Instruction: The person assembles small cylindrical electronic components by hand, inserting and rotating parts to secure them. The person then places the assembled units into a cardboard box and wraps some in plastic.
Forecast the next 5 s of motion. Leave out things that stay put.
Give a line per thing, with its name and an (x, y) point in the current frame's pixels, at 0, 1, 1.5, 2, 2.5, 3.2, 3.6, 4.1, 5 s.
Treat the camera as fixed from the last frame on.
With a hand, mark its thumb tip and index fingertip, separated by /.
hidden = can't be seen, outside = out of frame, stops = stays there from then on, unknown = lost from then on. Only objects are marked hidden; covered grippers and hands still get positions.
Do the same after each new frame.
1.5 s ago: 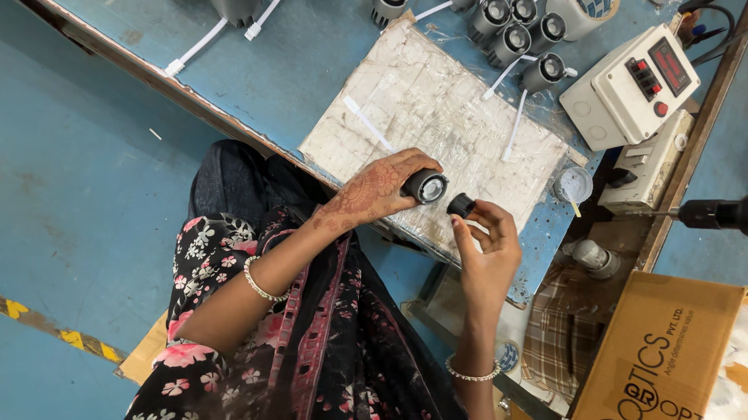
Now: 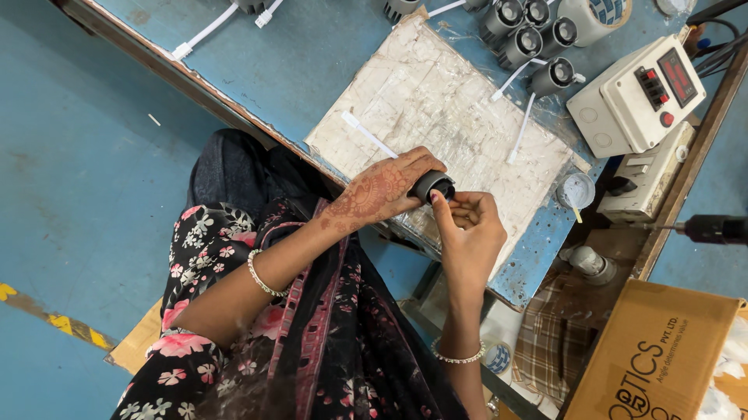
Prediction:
small grey lamp housing with white cable: (430, 186) (431, 186) (428, 185) (424, 191) (425, 193) (434, 202) stops
black plastic ring insert: (442, 190) (440, 189) (436, 188) (431, 193) (428, 193) (445, 205) (448, 206) (453, 196) (451, 203)
left hand: (427, 202)/(441, 168) (427, 203)/(442, 168) (431, 200)/(440, 166) (421, 210)/(456, 178) (426, 200)/(452, 185) (431, 218)/(460, 182) (432, 219)/(454, 183) stops
right hand: (435, 194)/(453, 198) (435, 201)/(451, 193) (431, 200)/(451, 192) (451, 197)/(438, 172) (441, 196)/(437, 175) (446, 210)/(462, 189) (435, 217)/(461, 207) (445, 192)/(457, 213) (441, 222)/(468, 214)

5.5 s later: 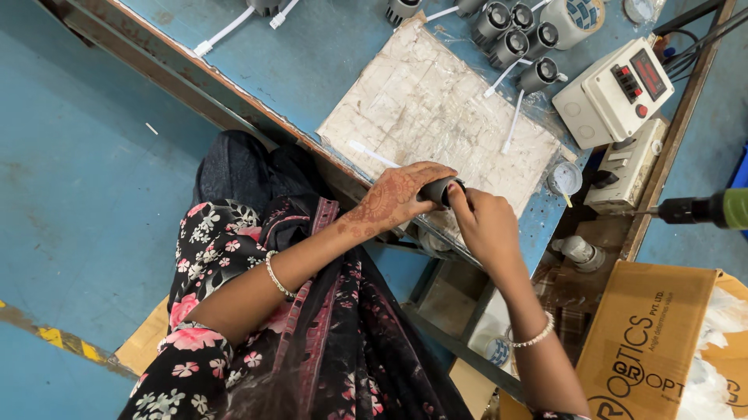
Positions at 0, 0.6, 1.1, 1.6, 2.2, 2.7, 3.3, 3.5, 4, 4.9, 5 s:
small grey lamp housing with white cable: (438, 190) (438, 191) (439, 191) (438, 190) (439, 190) (398, 110) (360, 42) stops
black plastic ring insert: (457, 188) (453, 191) (454, 193) (451, 192) (497, 188) (472, 177) (464, 177) (437, 132) (378, 37) stops
left hand: (440, 209)/(455, 172) (437, 209)/(454, 174) (437, 209)/(453, 175) (437, 209)/(451, 174) (441, 215)/(454, 177) (413, 140)/(406, 91) (353, 78)/(332, 16) (341, 74)/(327, 36) (329, 71)/(327, 54) (332, 73)/(336, 67) (333, 73)/(337, 66)
right hand: (451, 186)/(464, 209) (454, 184)/(464, 209) (448, 200)/(471, 203) (448, 206)/(468, 190) (489, 204)/(515, 184) (469, 185)/(477, 163) (458, 183)/(475, 178) (426, 142)/(447, 135) (393, 71)/(406, 51) (616, 325)/(595, 319) (634, 349)/(604, 332)

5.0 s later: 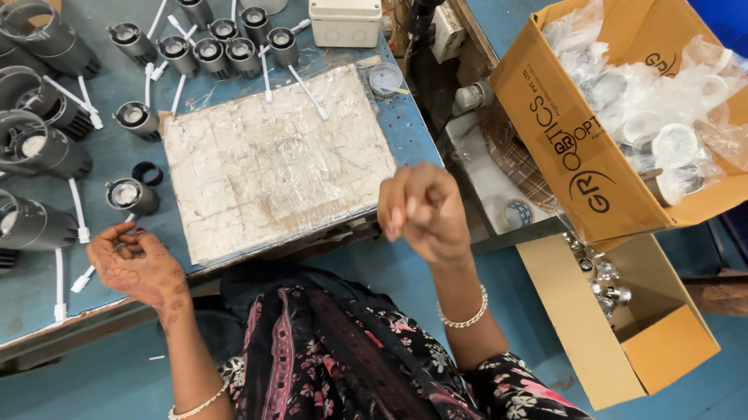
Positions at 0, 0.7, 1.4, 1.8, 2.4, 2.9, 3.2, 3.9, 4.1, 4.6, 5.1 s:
grey lens ring: hidden hidden (599, 57) (360, 212) (337, 229) (351, 209) (323, 209) (348, 215) (379, 189) (360, 201) (340, 222)
small clear plastic bag: hidden hidden (597, 65) (358, 212) (343, 218) (352, 198) (322, 202) (342, 203) (375, 176) (354, 194) (335, 215)
left hand: (141, 238)/(136, 233) (125, 254)/(110, 240) unknown
right hand: (426, 216)/(415, 217) (555, 171)/(548, 157) (623, 64)/(635, 55) (367, 195)/(376, 201) (373, 183)/(368, 198) (358, 146)/(365, 164) (343, 187)/(343, 175) (356, 190)/(351, 192) (381, 173)/(378, 174) (364, 195)/(353, 194) (347, 204)/(336, 209)

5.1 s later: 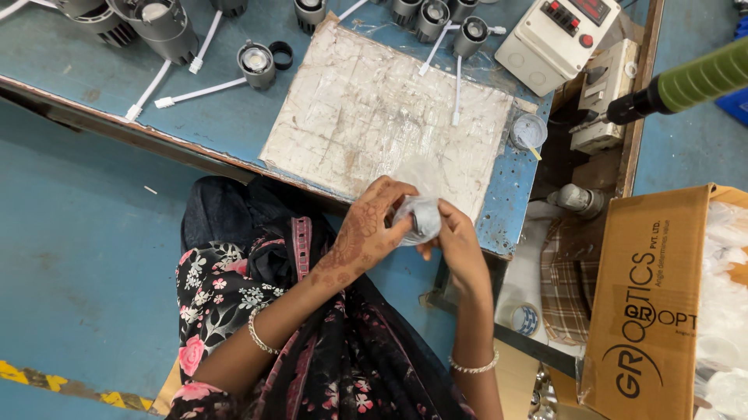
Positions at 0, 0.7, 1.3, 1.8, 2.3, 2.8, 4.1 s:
grey lens ring: (420, 219) (431, 208) (400, 136) (463, 104) (406, 78) stops
small clear plastic bag: (418, 210) (424, 211) (396, 153) (406, 144) (409, 152) (395, 152) (431, 244)
left hand: (409, 219)/(410, 193) (416, 186)/(412, 192) (407, 109)/(381, 129) (403, 105)/(378, 126) (399, 124)/(395, 126) (398, 128)/(394, 130) (475, 211)/(482, 194)
right hand: (433, 208)/(418, 203) (437, 205)/(436, 189) (417, 143)/(419, 130) (460, 99)/(461, 93) (493, 143)/(503, 133) (706, 242)/outside (506, 223)/(486, 203)

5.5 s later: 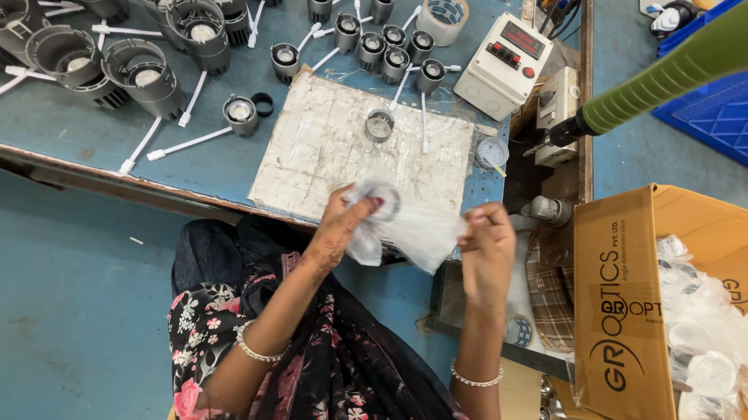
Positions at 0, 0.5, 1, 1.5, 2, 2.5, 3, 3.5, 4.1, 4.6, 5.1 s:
small clear plastic bag: (363, 245) (364, 272) (361, 283) (351, 289) (355, 299) (328, 312) (335, 319) (336, 338) (339, 306) (348, 296) (350, 280)
grey lens ring: (381, 202) (401, 234) (401, 242) (392, 249) (387, 254) (369, 266) (377, 272) (387, 311) (392, 263) (384, 257) (393, 241)
small clear plastic bag: (415, 228) (410, 252) (405, 266) (397, 272) (396, 273) (377, 282) (388, 290) (398, 303) (386, 276) (381, 270) (385, 259)
left hand: (375, 198)/(371, 192) (400, 246)/(396, 230) (396, 259)/(400, 238) (382, 274)/(386, 241) (375, 282)/(387, 247) (362, 290)/(373, 270) (364, 305)/(382, 279) (368, 321)/(373, 309) (360, 261)/(358, 255) (358, 253)/(359, 249) (367, 241)/(370, 246)
right hand: (467, 218)/(469, 217) (409, 242)/(404, 225) (415, 250)/(403, 229) (412, 259)/(399, 232) (413, 261)/(398, 239) (393, 274)/(377, 256) (403, 278)/(386, 258) (407, 286)/(387, 265) (401, 263)/(399, 251) (393, 263)/(391, 252) (390, 249)/(389, 238)

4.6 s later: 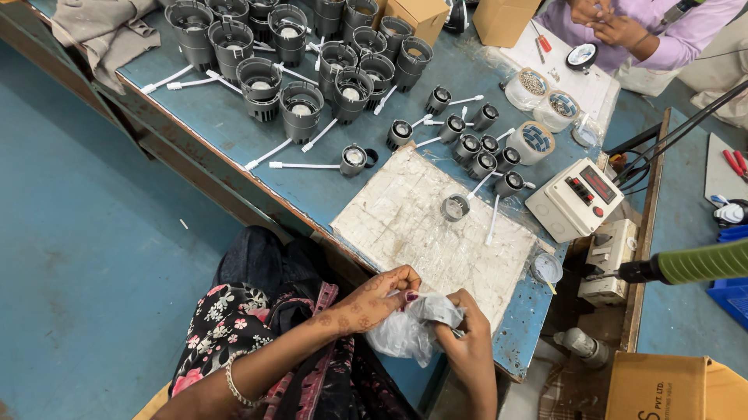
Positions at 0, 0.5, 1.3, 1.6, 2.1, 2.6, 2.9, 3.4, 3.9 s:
small clear plastic bag: (390, 335) (389, 325) (399, 332) (393, 329) (404, 338) (425, 290) (431, 253) (435, 247) (434, 255)
grey lens ring: (439, 310) (446, 302) (455, 315) (449, 318) (459, 309) (451, 285) (507, 267) (461, 230) (461, 230)
small clear plastic bag: (427, 323) (428, 317) (434, 321) (428, 325) (450, 306) (452, 275) (455, 250) (448, 263) (448, 265)
left hand: (414, 299)/(415, 296) (418, 295)/(416, 302) (441, 299)/(430, 307) (435, 296)/(425, 309) (439, 295)/(433, 295) (454, 249)/(446, 252) (451, 225)/(442, 227) (443, 254)/(436, 242) (442, 249)/(436, 246)
right hand: (438, 323)/(440, 311) (438, 309)/(440, 299) (449, 318)/(450, 306) (439, 328)/(438, 309) (443, 302)/(458, 295) (456, 289)/(460, 267) (510, 277)/(515, 283) (490, 252)/(506, 244) (646, 387)/(663, 380)

